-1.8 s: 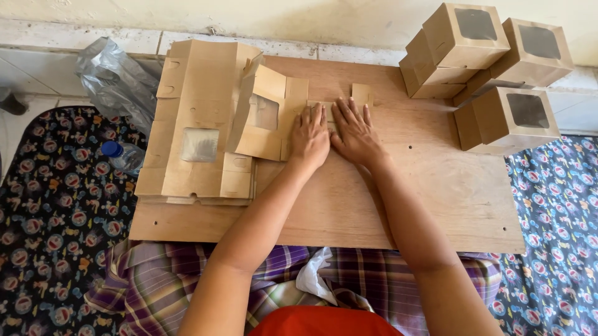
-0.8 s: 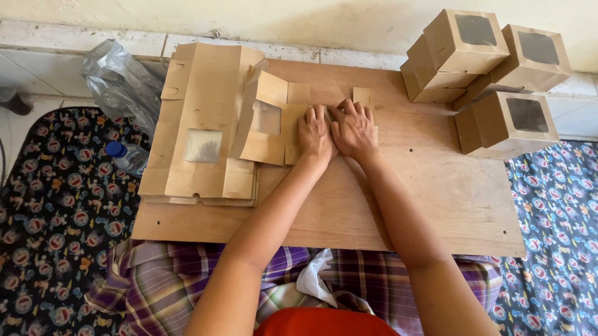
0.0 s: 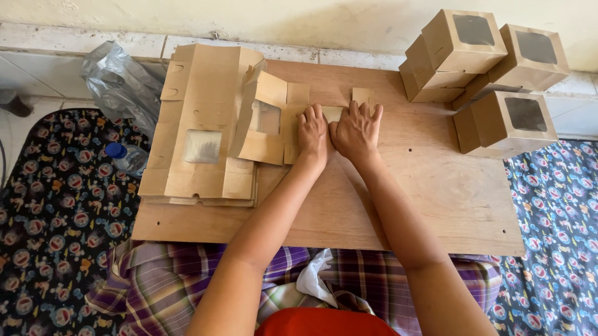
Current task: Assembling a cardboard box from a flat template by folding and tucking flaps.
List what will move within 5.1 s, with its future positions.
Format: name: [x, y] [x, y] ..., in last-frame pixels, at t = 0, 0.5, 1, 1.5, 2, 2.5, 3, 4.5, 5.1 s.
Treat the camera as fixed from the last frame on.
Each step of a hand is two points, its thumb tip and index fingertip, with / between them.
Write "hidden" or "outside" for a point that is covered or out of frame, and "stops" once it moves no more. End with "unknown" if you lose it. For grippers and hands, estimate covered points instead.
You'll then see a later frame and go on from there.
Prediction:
brown cardboard box template with window: [299, 121] [298, 122] [296, 119] [291, 113] [289, 122] stops
left hand: [315, 121]/[313, 118] [332, 133]/[325, 113] [329, 126]/[336, 112] [347, 128]/[331, 112] [343, 123]/[330, 92] [342, 125]/[333, 114] [335, 131]/[330, 116] [334, 132]/[330, 114] [335, 131]/[331, 110]
right hand: [339, 125]/[346, 121] [340, 130]/[342, 112] [358, 116]/[350, 92] [358, 119]/[378, 76] [348, 119]/[342, 108] [347, 120]/[343, 118] [344, 123]/[335, 108] [349, 120]/[355, 111] [345, 116]/[352, 96]

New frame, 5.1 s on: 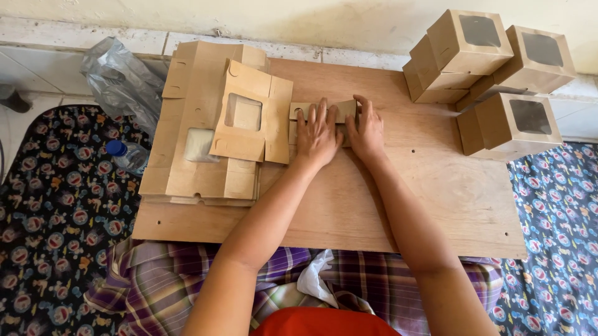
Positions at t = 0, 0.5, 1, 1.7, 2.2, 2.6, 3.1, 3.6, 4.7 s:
brown cardboard box template with window: [290, 120] [341, 113] [348, 112] [346, 107] [346, 108] [346, 107] [346, 108] [343, 119] [344, 131]
left hand: [338, 132]/[335, 110] [353, 143]/[343, 108] [345, 158]/[336, 114] [336, 122]/[331, 118] [331, 124]/[327, 110] [330, 126]/[327, 108] [329, 129]/[329, 105] [331, 132]/[326, 112] [337, 141]/[335, 89]
right hand: [348, 117]/[356, 96] [407, 102]/[410, 74] [405, 101]/[411, 95] [367, 115]/[375, 123] [348, 121]/[365, 126] [334, 130]/[360, 127] [347, 131]/[357, 128] [350, 147]/[363, 126] [344, 126]/[343, 104]

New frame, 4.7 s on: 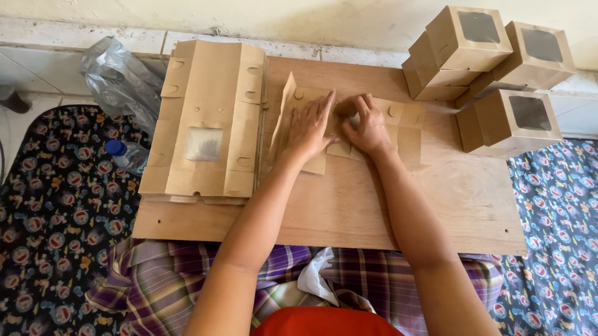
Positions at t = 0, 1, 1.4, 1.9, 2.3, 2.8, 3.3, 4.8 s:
brown cardboard box template with window: [344, 130] [341, 119] [339, 118] [339, 118] [340, 118] [339, 116] [335, 118] [332, 98]
left hand: [338, 139]/[335, 88] [324, 125]/[324, 114] [322, 122]/[326, 113] [327, 129]/[322, 124] [324, 129]/[321, 113] [300, 102]/[298, 83] [271, 106]/[266, 82] [297, 122]/[298, 108]
right hand: [344, 124]/[343, 102] [335, 118]/[331, 108] [337, 125]/[328, 104] [338, 124]/[333, 105] [338, 125]/[335, 104] [335, 121]/[330, 91] [330, 124]/[341, 134] [321, 115]/[329, 105]

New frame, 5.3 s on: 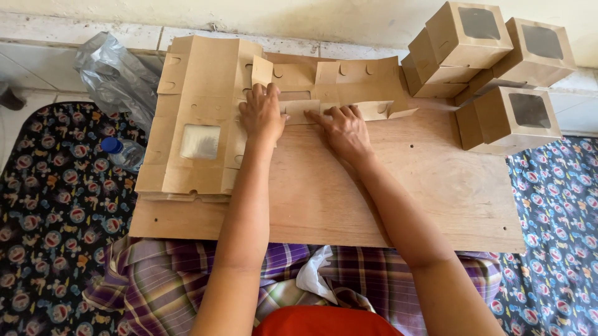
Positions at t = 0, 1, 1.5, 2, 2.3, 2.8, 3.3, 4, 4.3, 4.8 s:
left hand: [285, 119]/[275, 95] [282, 122]/[263, 86] [279, 123]/[262, 87] [295, 130]/[267, 85] [244, 72]/[233, 69] [271, 99]/[267, 108] [287, 85]/[286, 123] [295, 119]/[286, 109] [298, 111]/[290, 105] [315, 113]/[317, 112]
right hand: [325, 119]/[313, 115] [300, 121]/[312, 119] [308, 120]/[312, 119] [299, 122]/[316, 117] [303, 126]/[314, 125] [327, 105]/[326, 101] [362, 91]/[356, 78] [385, 100]/[389, 85] [361, 107]/[361, 108] [338, 123]/[337, 112]

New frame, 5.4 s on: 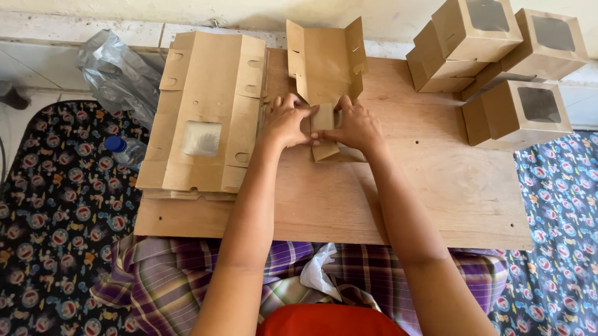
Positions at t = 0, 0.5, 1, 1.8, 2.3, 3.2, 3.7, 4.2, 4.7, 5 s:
left hand: [318, 144]/[317, 111] [320, 158]/[311, 107] [320, 159]/[310, 104] [318, 157]/[304, 94] [320, 158]/[303, 97] [323, 171]/[313, 109] [329, 168]/[312, 106] [327, 155]/[313, 112] [339, 117]/[308, 105] [362, 147]/[358, 149]
right hand: [313, 137]/[339, 113] [320, 126]/[334, 107] [312, 141]/[318, 120] [313, 119]/[317, 124] [316, 107]/[323, 103] [317, 143]/[318, 127] [320, 173]/[316, 135] [331, 146]/[334, 132] [392, 130]/[391, 132] [382, 141]/[384, 140]

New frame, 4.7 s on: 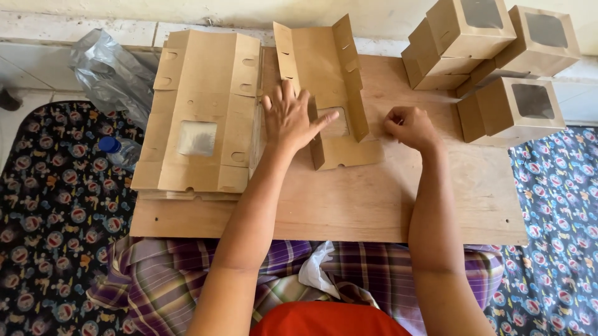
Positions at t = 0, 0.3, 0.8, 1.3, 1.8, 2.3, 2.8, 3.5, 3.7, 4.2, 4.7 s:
brown cardboard box template with window: [324, 94] [324, 93] [324, 97] [322, 98] [321, 98] [313, 96] [323, 81] [349, 80] [343, 84] [287, 129] [366, 101]
left hand: [337, 113]/[305, 102] [360, 144]/[356, 145] [350, 157]/[349, 150] [368, 164]/[347, 153] [338, 170]/[339, 147] [338, 168]/[337, 147] [344, 102]/[344, 116] [361, 123]/[361, 117] [364, 121]/[365, 106] [367, 116]/[355, 82] [363, 160]/[341, 68]
right hand: [389, 127]/[388, 129] [380, 138]/[381, 136] [379, 144]/[372, 148] [360, 168]/[351, 143] [351, 171]/[355, 147] [345, 153]/[354, 136] [376, 102]/[373, 94] [379, 111]/[393, 105] [380, 119]/[422, 95] [378, 108]/[395, 91] [433, 94]/[435, 89]

